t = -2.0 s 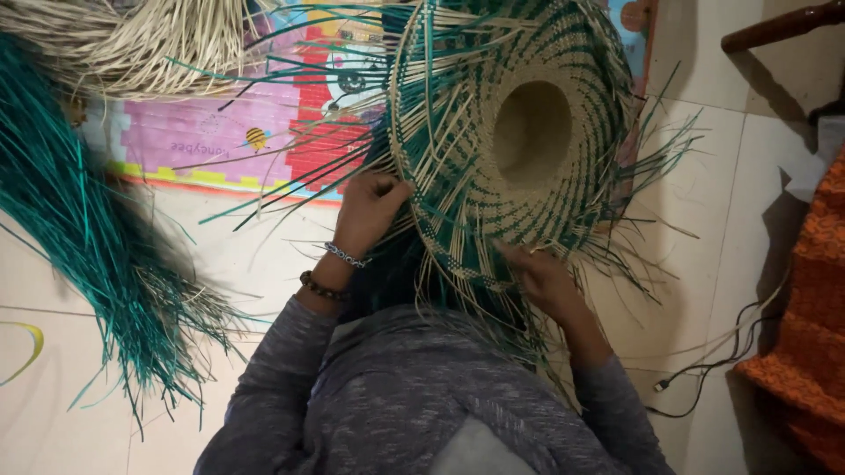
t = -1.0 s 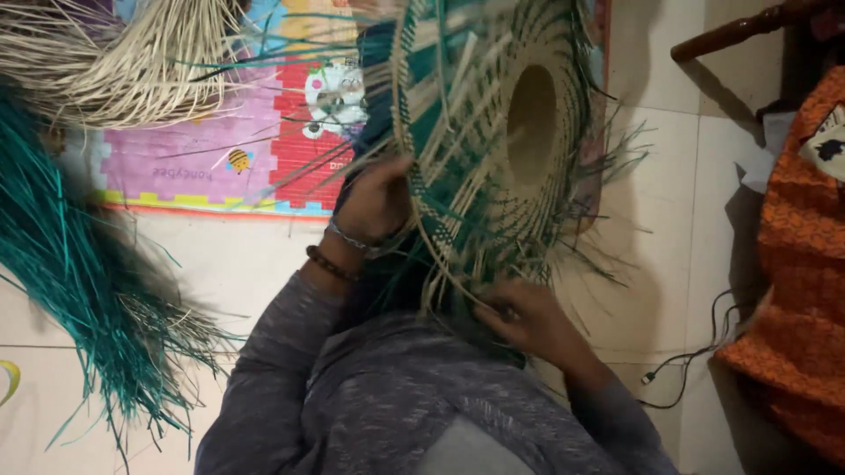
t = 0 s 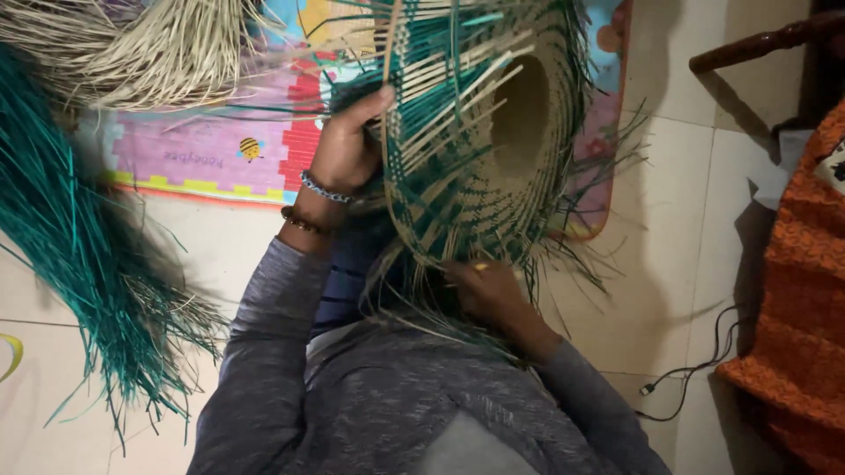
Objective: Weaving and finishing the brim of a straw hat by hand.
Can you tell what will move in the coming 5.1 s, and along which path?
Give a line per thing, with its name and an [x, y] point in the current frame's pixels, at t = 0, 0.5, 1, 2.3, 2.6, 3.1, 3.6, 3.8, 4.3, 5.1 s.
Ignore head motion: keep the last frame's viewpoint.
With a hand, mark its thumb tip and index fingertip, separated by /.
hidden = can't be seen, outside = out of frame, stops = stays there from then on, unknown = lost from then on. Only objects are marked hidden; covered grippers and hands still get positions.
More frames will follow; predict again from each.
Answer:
teal and natural woven straw hat: [488, 119] [501, 123] [497, 124] [508, 133] [511, 130] [507, 127] [501, 135] stops
left hand: [386, 97]/[401, 87] [390, 134]/[402, 148] [390, 214]/[396, 198] [413, 266]/[391, 264] [431, 267]/[413, 246] [446, 246]/[438, 234] [403, 233]/[402, 241] [405, 232]/[406, 238] [406, 233]/[407, 230] [417, 246]/[414, 240]
right hand: [460, 281]/[446, 265] [459, 272]/[458, 264] [465, 269]/[472, 266] [440, 282]/[440, 261] [446, 275]/[443, 264] [449, 268]/[446, 253] [443, 276]/[430, 256] [441, 276]/[429, 249] [455, 251]/[435, 237] [461, 252]/[433, 240]

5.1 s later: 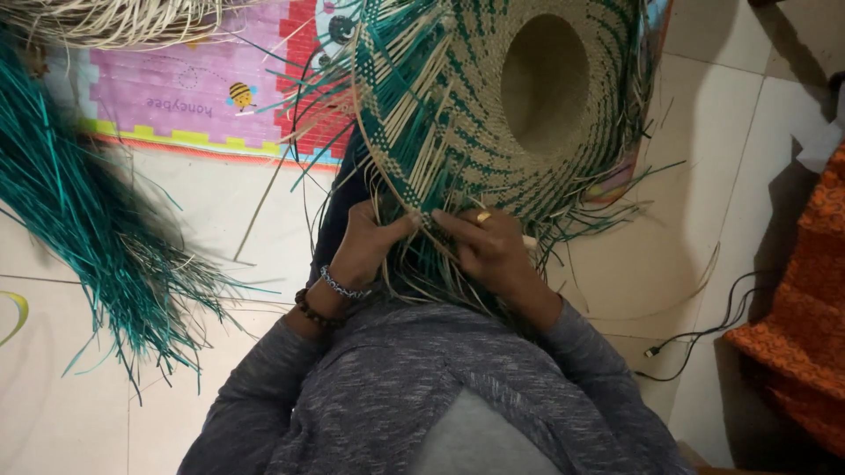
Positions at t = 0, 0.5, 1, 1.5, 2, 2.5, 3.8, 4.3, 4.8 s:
small tool with pale wooden handle: [527, 243] [538, 247] [540, 263] hidden hidden hidden hidden hidden hidden
left hand: [416, 220]/[413, 212] [420, 226]/[421, 224] [425, 227]/[424, 231] [417, 220]/[418, 228] [423, 227]/[425, 235] [428, 234]/[428, 238] [160, 293]/[153, 294] [414, 220]/[411, 211] [403, 212]/[406, 207]
right hand: [463, 226]/[432, 214] [468, 226]/[435, 211] [460, 236]/[435, 218] [464, 229]/[437, 216] [457, 230]/[444, 224] [448, 229]/[442, 222] [434, 243]/[445, 244] stops

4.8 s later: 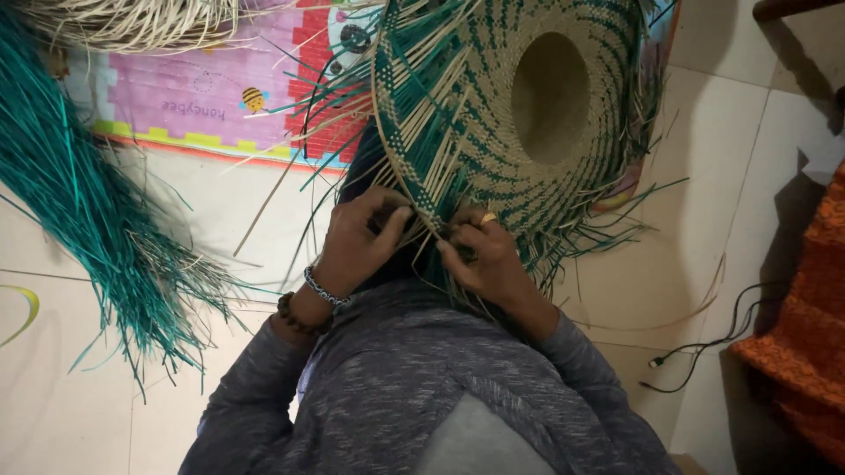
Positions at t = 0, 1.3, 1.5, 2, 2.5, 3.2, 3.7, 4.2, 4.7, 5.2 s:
left hand: [405, 211]/[408, 206] [363, 294]/[366, 289] [358, 298]/[365, 289] [409, 224]/[415, 219] [403, 223]/[413, 211] [413, 217]/[412, 208] [424, 209]/[424, 206] [418, 213]/[414, 205] [428, 210]/[391, 194] [427, 207]/[430, 211]
right hand: [436, 238]/[451, 248] [439, 239]/[451, 250] [440, 238]/[452, 251] [440, 238]/[454, 253] [439, 243]/[455, 253] [440, 238]/[455, 251] [437, 238]/[449, 247] [446, 227]/[445, 221] [470, 230]/[450, 211] [461, 230]/[445, 215]

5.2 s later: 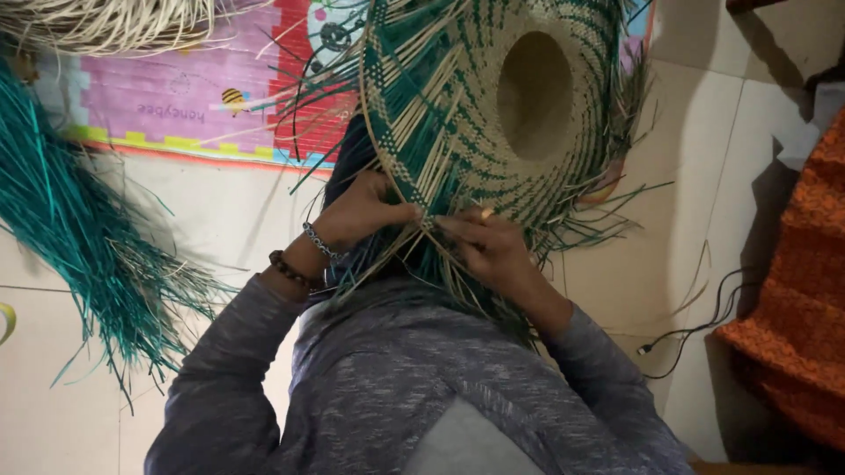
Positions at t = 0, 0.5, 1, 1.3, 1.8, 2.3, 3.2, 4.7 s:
small tool with pale wooden handle: hidden hidden hidden hidden hidden [584, 259] hidden [523, 245]
left hand: [421, 208]/[424, 212] [417, 207]/[419, 203] [402, 199]/[406, 195] [406, 199]/[410, 196] [421, 208]/[417, 201] [418, 202]/[415, 205] [418, 202]/[414, 197] [421, 215]/[414, 218]
right hand: [455, 230]/[439, 215] [462, 230]/[440, 204] [538, 241]/[504, 222] [566, 251]/[536, 231] [555, 255]/[535, 243] [656, 229]/[641, 189] [502, 250]/[468, 211] [454, 227]/[442, 221]

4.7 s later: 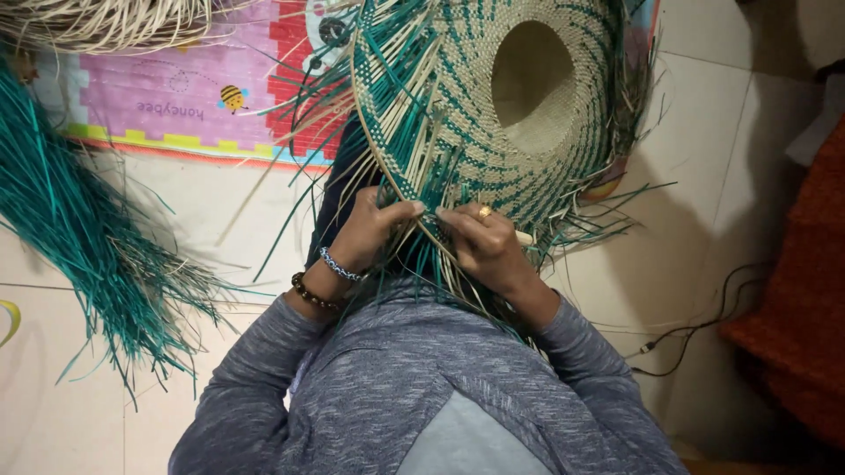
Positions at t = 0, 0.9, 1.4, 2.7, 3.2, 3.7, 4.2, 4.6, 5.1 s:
small tool with pale wooden handle: [523, 239] [539, 246] [528, 239] hidden hidden hidden hidden hidden hidden
left hand: [420, 210]/[413, 213] [419, 209]/[411, 224] [421, 209]/[412, 217] [414, 216]/[419, 210] [413, 239]/[425, 231] [350, 288]/[370, 288] [416, 227]/[408, 217] [417, 222]/[414, 216] [417, 218]/[418, 210]

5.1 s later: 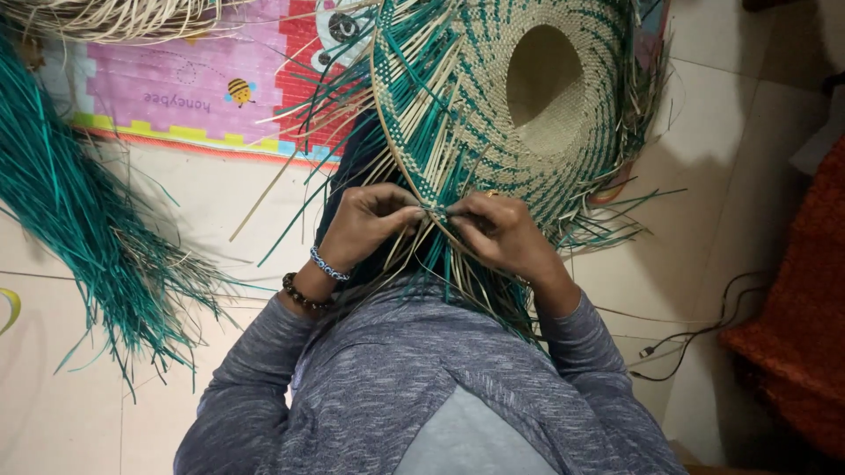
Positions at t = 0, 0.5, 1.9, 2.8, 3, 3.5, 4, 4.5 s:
left hand: [421, 214]/[423, 206] [425, 216]/[428, 203] [421, 186]/[422, 201] [424, 181]/[418, 188] [414, 177]/[409, 180] [427, 192]/[426, 181] [421, 190]/[416, 170] [416, 185]/[415, 184]
right hand: [456, 222]/[451, 216] [451, 224]/[450, 219] [552, 232]/[514, 211] [572, 239]/[561, 217] [643, 199]/[656, 165] [471, 212]/[444, 186] [464, 206]/[435, 184] [460, 208]/[431, 186]

